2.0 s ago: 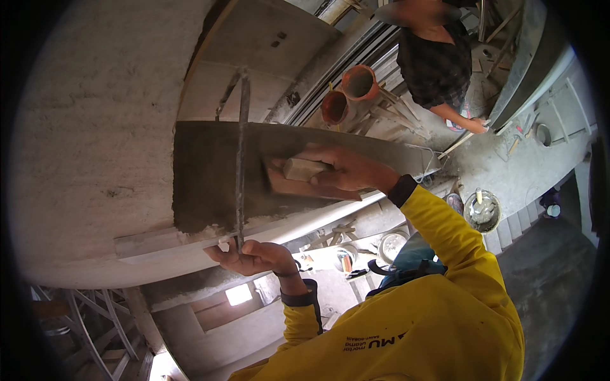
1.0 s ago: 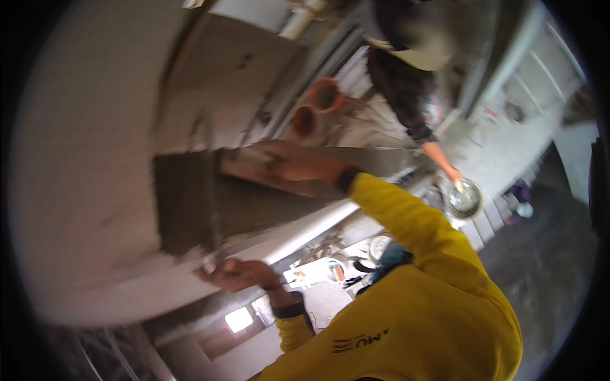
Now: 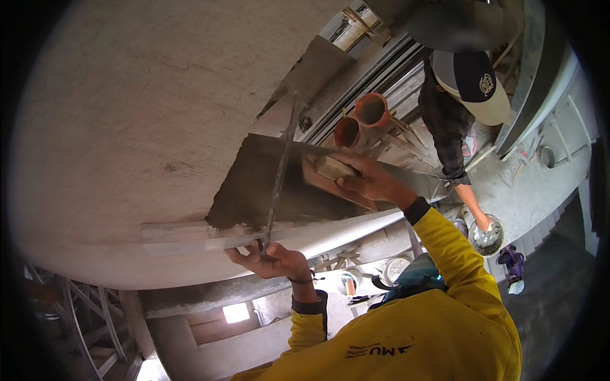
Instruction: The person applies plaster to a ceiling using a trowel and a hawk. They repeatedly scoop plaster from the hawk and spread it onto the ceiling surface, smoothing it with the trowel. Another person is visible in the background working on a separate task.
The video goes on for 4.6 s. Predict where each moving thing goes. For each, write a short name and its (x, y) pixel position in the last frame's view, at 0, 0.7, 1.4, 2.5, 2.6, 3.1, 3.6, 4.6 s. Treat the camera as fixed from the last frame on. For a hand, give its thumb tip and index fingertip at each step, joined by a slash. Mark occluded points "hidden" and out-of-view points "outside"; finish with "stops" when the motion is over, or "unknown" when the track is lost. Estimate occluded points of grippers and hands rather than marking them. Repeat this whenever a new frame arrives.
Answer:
wooden plastering float: (335, 178) (262, 184) (340, 187) (317, 170) (328, 181) (343, 199) (329, 181) (431, 217)
left hand: (265, 251)/(238, 234) (269, 264)/(229, 254) (266, 260)/(227, 254) (268, 258)/(233, 247) (267, 260)/(233, 248) (261, 258)/(249, 248) (266, 253)/(253, 243) (284, 246)/(267, 244)
right hand: (338, 184)/(328, 156) (269, 181)/(245, 160) (345, 192)/(329, 168) (316, 174)/(305, 154) (325, 184)/(315, 163) (343, 200)/(331, 180) (327, 179)/(318, 159) (443, 203)/(426, 203)

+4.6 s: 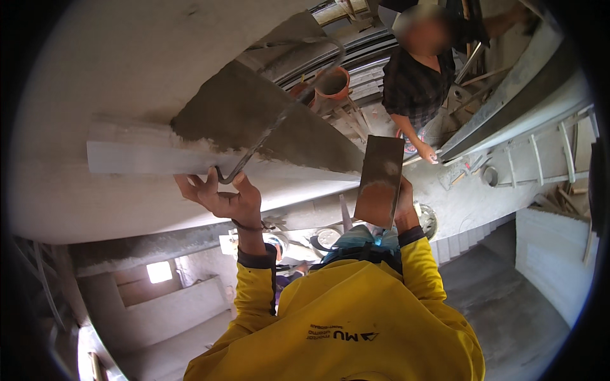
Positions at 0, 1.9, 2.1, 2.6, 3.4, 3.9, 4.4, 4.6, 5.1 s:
wooden plastering float: (379, 181) (368, 215) (367, 210) (382, 229) (395, 215) (385, 215) (383, 213) (379, 216) (387, 215)
left hand: (233, 171)/(214, 165) (351, 216)/(339, 163) (346, 206)/(337, 165) (347, 199)/(342, 181) (325, 209)/(325, 207) (259, 201)/(256, 200) (316, 202)/(306, 196) (337, 207)/(315, 192) (238, 182)/(209, 185)
right hand: (394, 170)/(377, 167) (374, 199)/(361, 189) (372, 195)/(361, 186) (400, 230)/(382, 208) (404, 213)/(393, 198) (390, 212)/(380, 197) (392, 206)/(378, 192) (385, 217)/(377, 197) (385, 211)/(377, 194)

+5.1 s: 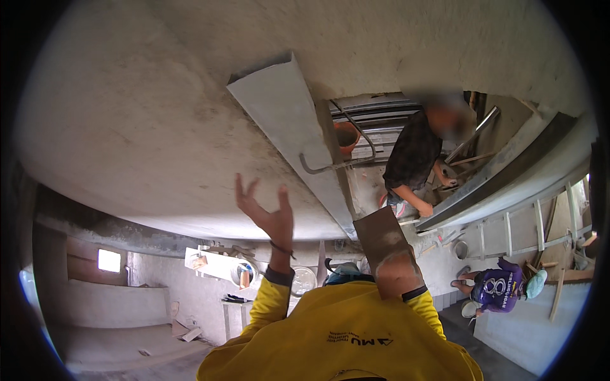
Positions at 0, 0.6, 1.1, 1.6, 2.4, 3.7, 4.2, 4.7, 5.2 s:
wooden plastering float: (389, 252) (386, 252) (387, 245) (365, 236) (332, 173) (351, 211) (332, 179) (345, 168) (339, 178)
left hand: (285, 186)/(257, 179) (269, 139)/(206, 140) (278, 170)/(245, 150) (296, 170)/(284, 165) (307, 170)/(288, 159) (308, 172)/(290, 156) (303, 176)/(289, 160) (303, 173)/(287, 159) (306, 171)/(285, 154)
right hand: (390, 248)/(383, 235) (389, 246)/(383, 231) (391, 241)/(385, 224) (372, 230)/(378, 206) (327, 177)/(326, 159) (344, 198)/(345, 178) (322, 186)/(326, 155) (337, 177)/(338, 150) (328, 188)/(332, 161)

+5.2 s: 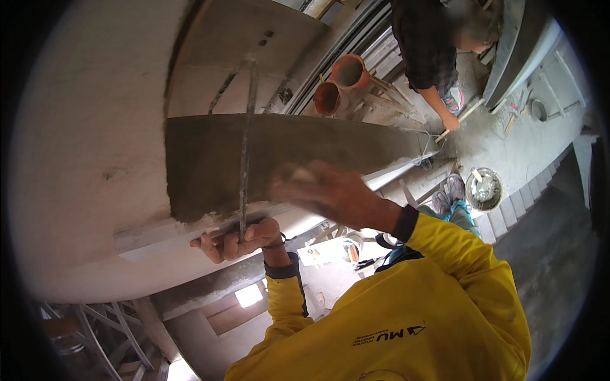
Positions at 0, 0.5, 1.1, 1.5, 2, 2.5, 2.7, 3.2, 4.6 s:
wooden plastering float: (307, 190) (305, 161) (294, 173) (295, 147) (325, 154) (312, 169) (328, 153) (326, 157) (254, 172)
right hand: (305, 205)/(281, 188) (302, 168)/(276, 149) (290, 180)/(264, 160) (286, 146)/(263, 128) (308, 145)/(292, 121) (303, 163)/(276, 143) (318, 144)/(298, 124) (310, 142)/(300, 126) (263, 179)/(228, 171)

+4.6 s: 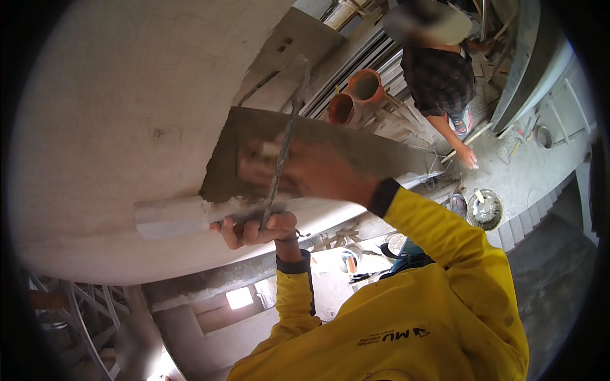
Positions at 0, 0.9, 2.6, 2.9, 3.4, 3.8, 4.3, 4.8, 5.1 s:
wooden plastering float: (276, 167) (332, 185) (249, 154) (270, 179) (256, 160) (261, 149) (290, 169) (255, 168) (269, 180)
right hand: (283, 175)/(252, 163) (325, 187)/(303, 173) (246, 161)/(231, 142) (251, 159)/(240, 140) (254, 161)/(233, 138) (254, 155)/(228, 128) (273, 159)/(251, 134) (257, 163)/(235, 131) (263, 170)/(247, 141)

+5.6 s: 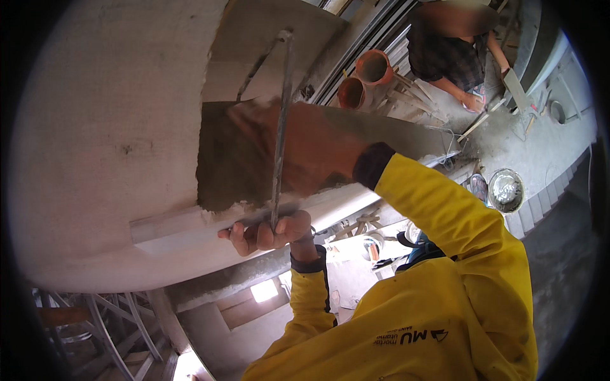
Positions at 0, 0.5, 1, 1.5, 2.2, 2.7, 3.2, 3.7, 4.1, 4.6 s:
wooden plastering float: (272, 143) (321, 164) (278, 173) (299, 150) (518, 196) (533, 233) (506, 269) (492, 275) stops
left hand: (279, 231)/(267, 218) (280, 230)/(269, 216) (280, 228)/(270, 216) (281, 226)/(265, 214) (301, 205)/(287, 201) (310, 215)/(292, 210) (515, 311)/(531, 301) unknown
right hand: (273, 151)/(253, 122) (304, 153)/(282, 126) (282, 163)/(250, 134) (297, 146)/(274, 123) (521, 184)/(522, 173) (539, 218)/(535, 213) (501, 258)/(499, 253) (492, 268)/(492, 261) (498, 259)/(499, 253) (500, 262)/(502, 254)

